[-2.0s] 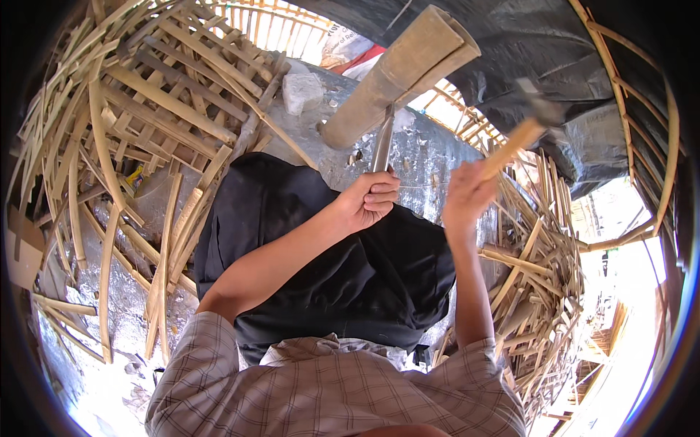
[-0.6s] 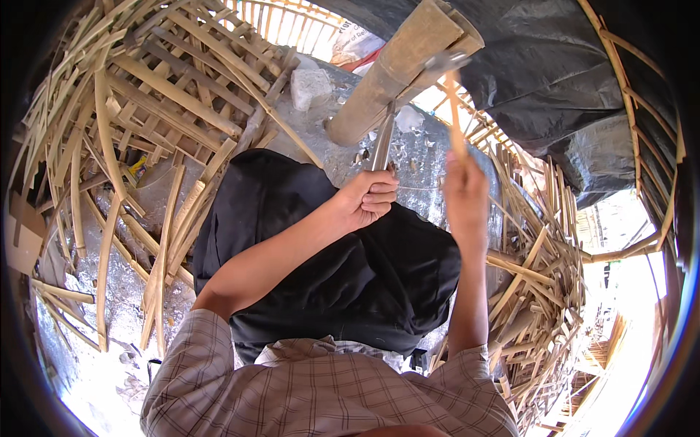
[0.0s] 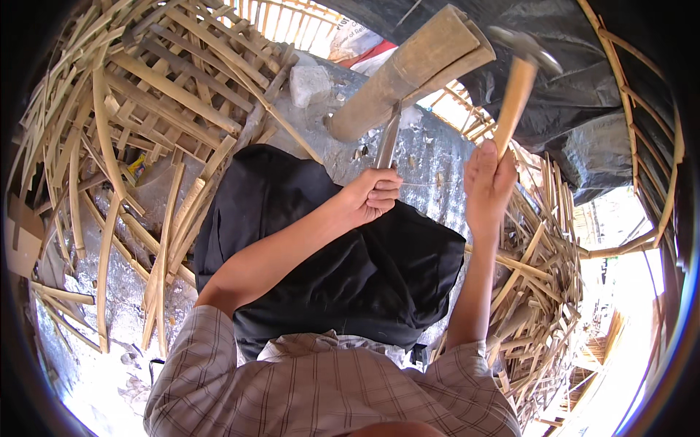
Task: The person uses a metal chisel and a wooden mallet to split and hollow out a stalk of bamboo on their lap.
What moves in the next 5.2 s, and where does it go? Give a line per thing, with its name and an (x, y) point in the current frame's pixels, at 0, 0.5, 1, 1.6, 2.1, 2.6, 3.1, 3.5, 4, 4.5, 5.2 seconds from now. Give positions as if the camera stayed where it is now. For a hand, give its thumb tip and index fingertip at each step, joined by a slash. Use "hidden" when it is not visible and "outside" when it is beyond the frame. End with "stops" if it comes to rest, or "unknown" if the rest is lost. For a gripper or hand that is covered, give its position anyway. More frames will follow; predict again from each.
wooden-handled hammer: (514, 101) (520, 103) (528, 102) (426, 134) (409, 131) (411, 134) (392, 130) (394, 150) (427, 164) (431, 177) (384, 180)
metal chisel blade: (389, 140) (391, 141) (383, 136) (384, 134) (381, 133) (375, 132) (373, 133) (374, 136) (353, 118) (356, 128) (360, 130)
thick split bamboo stalk: (407, 74) (410, 76) (405, 69) (412, 67) (413, 63) (411, 63) (415, 62) (415, 67) (390, 56) (398, 60) (394, 51)
left hand: (400, 178)/(394, 175) (399, 177)/(391, 176) (395, 171)/(388, 170) (390, 166)/(384, 165) (383, 164)/(383, 161) (379, 160)/(377, 157) (375, 158)/(373, 154) (374, 157)/(372, 157) (348, 138)/(342, 143) (349, 130)/(361, 143) (351, 136)/(364, 148)
right hand: (472, 146)/(464, 165) (475, 143)/(464, 165) (478, 141)/(468, 159) (435, 160)/(437, 167) (419, 153)/(421, 166) (421, 157)/(424, 168) (408, 148)/(410, 161) (384, 177)/(384, 193) (414, 199)/(411, 211) (408, 186)/(411, 199) (362, 190)/(371, 196)

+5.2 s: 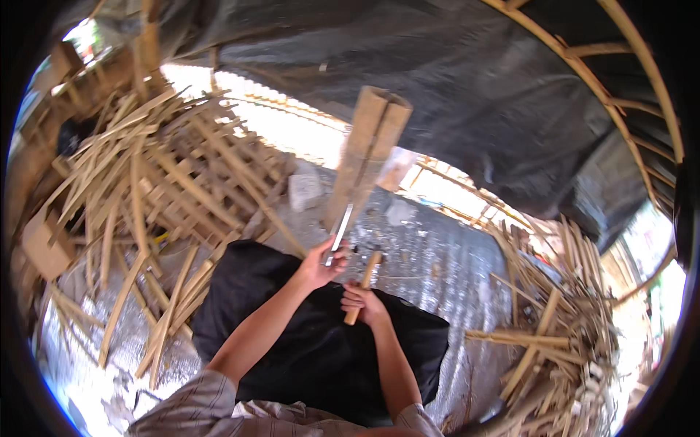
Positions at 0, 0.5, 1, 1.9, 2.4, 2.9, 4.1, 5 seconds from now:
wooden-handled hammer: (369, 275) (363, 281) (370, 279) (387, 292) (389, 295) (384, 291) (385, 286) (376, 285)
left hand: (334, 235)/(347, 246) (338, 234)/(348, 248) (344, 237)/(347, 247) (351, 240)/(351, 247) (349, 243)/(351, 251) (340, 247)/(343, 256) (342, 248)/(350, 250) (349, 255)/(354, 255)
right hand: (349, 284)/(357, 290) (349, 288)/(356, 297) (355, 288)/(363, 294) (390, 279)/(387, 289) (389, 284)/(384, 294) (382, 283)/(379, 292) (380, 279)/(376, 289) (363, 278)/(359, 288)

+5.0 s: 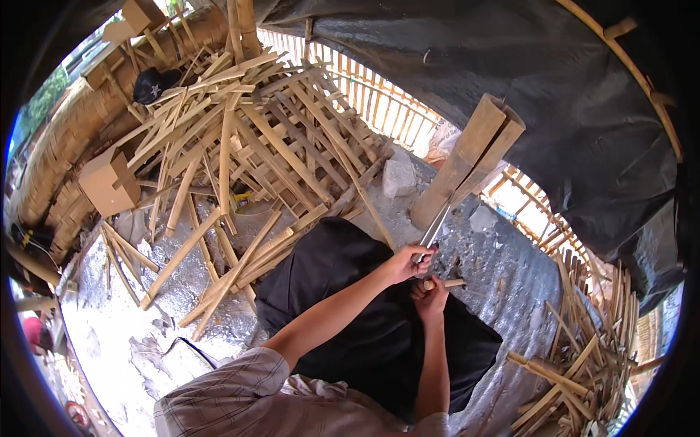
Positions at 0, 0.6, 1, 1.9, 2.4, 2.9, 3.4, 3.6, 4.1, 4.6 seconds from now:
wooden-handled hammer: (446, 284) (454, 279) (462, 257) (452, 271) (480, 290) (465, 272) (451, 278) (446, 278) (455, 278) (448, 273)
metal chisel blade: (434, 228) (433, 232) (428, 236) (445, 255) (448, 274) (451, 253) (443, 241) (435, 241) (431, 236) (437, 251)
thick split bamboo stalk: (468, 161) (468, 162) (467, 163) (496, 228) (497, 255) (495, 195) (476, 175) (457, 170) (447, 162) (471, 176)
left hand: (431, 250)/(435, 251) (425, 260)/(434, 256) (421, 261)/(427, 260) (430, 273)/(429, 272) (435, 296)/(434, 292) (451, 274)/(444, 277) (444, 259)/(429, 269) (440, 263)/(430, 272) (439, 263)/(426, 270) (443, 273)/(429, 278)
right hand: (436, 274)/(430, 283) (441, 271)/(437, 281) (430, 269)/(429, 273) (441, 278)/(436, 292) (459, 287)/(455, 302) (448, 284)/(447, 295) (440, 286)/(438, 287) (442, 288)/(441, 289) (447, 299)/(442, 302) (431, 302)/(434, 304)

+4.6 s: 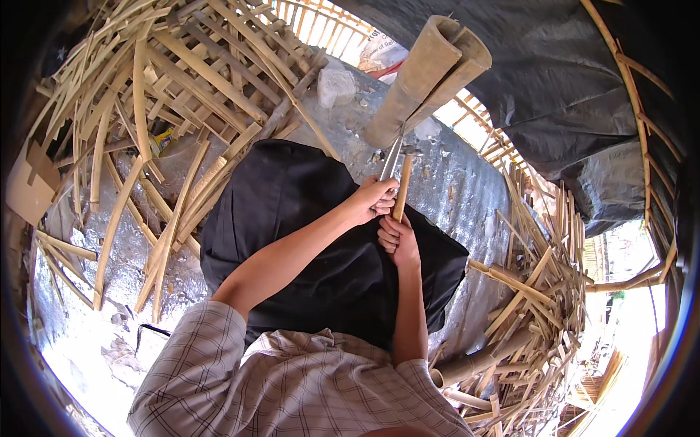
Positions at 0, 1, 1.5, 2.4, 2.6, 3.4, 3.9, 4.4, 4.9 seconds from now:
wooden-handled hammer: (404, 184) (448, 187) (460, 187) (442, 178) (467, 152) (456, 139) (466, 111) (486, 117) (503, 127)
metal chisel blade: (390, 161) (403, 163) (417, 177) (406, 163) (394, 151) (391, 150) stops
thick split bamboo stalk: (425, 82) (453, 110) (459, 144) (452, 113) (430, 97) (431, 93) (429, 95) (435, 98) (428, 94)
left hand: (399, 184)/(386, 191) (405, 189)/(392, 191) (414, 205)/(405, 202) (407, 186)/(394, 188) (401, 174)/(384, 178) (397, 170)/(380, 174) (392, 170)/(378, 173) stops
right hand: (390, 216)/(393, 217) (431, 208)/(420, 216) (432, 209)/(431, 217) (426, 205)/(416, 216) (455, 190)/(442, 200) (458, 175)/(454, 182) (460, 160)/(456, 173) (466, 166)/(460, 171) (477, 168)/(469, 173)

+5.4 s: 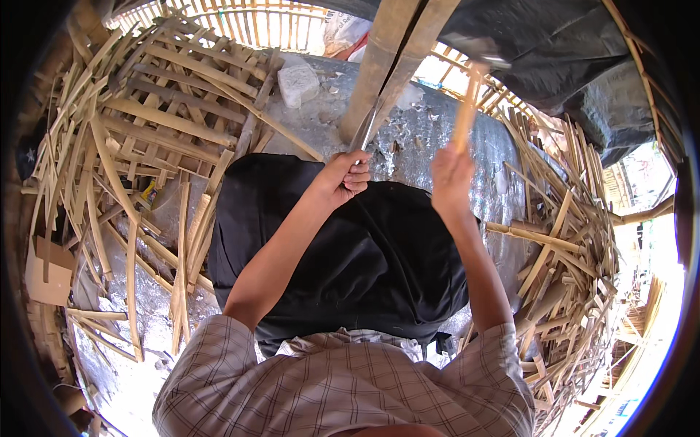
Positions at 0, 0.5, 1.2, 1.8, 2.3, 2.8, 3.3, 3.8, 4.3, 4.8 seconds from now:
wooden-handled hammer: (467, 107) (415, 124) (416, 155) (418, 116) (410, 109) (412, 104) (401, 111) (411, 132) (403, 119) (392, 112)
metal chisel blade: (364, 131) (367, 131) (364, 134) (359, 136) (361, 136) (360, 137) (364, 139) (358, 139) stops
right hand: (436, 144)/(436, 147) (427, 152)/(428, 166) (431, 172)/(438, 186) (435, 155)/(435, 174) (429, 145)/(431, 160) (429, 142)/(431, 159) (415, 148)/(415, 163) (421, 160)/(426, 172) (418, 156)/(418, 170) (408, 147)/(413, 153)

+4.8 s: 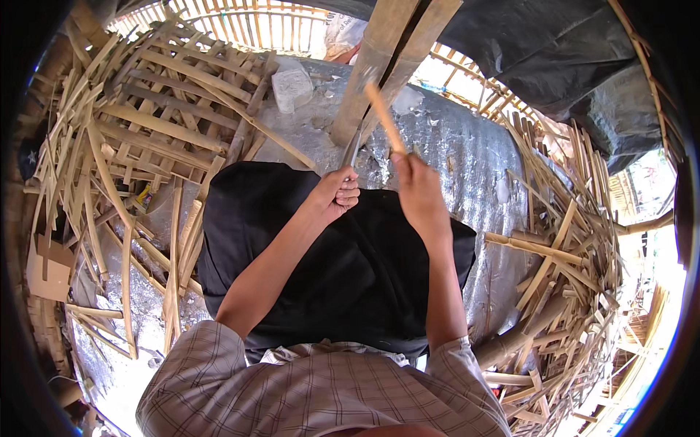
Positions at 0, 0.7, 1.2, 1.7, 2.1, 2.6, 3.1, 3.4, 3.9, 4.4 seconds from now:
wooden-handled hammer: (385, 118) (408, 149) (415, 159) (395, 150) (412, 148) (398, 157) (390, 162) (388, 164) stops
metal chisel blade: (351, 151) (335, 145) (321, 153) (316, 151) (326, 147) (327, 152) (331, 155) (332, 152) (331, 151) (324, 152)
thick split bamboo stalk: (387, 63) (363, 79) (359, 77) (357, 67) (362, 61) (365, 60) (376, 49) (373, 49) (372, 52) (358, 55)
left hand: (358, 173)/(345, 180) (333, 157)/(326, 167) (323, 158)/(314, 169) (320, 158)/(311, 160) (331, 170)/(321, 167) (330, 173)/(323, 169) (329, 173)/(325, 168) (330, 174)/(324, 169) (328, 172)/(320, 167) (323, 174)/(317, 171)
right hand: (400, 156)/(406, 162) (403, 175)/(396, 194) (403, 173)/(405, 187) (388, 175)/(386, 193) (403, 182)/(405, 204) (392, 192)/(400, 204) (382, 189)/(394, 197) (381, 190)/(391, 196) (380, 189)/(389, 194) (375, 191)/(386, 195)

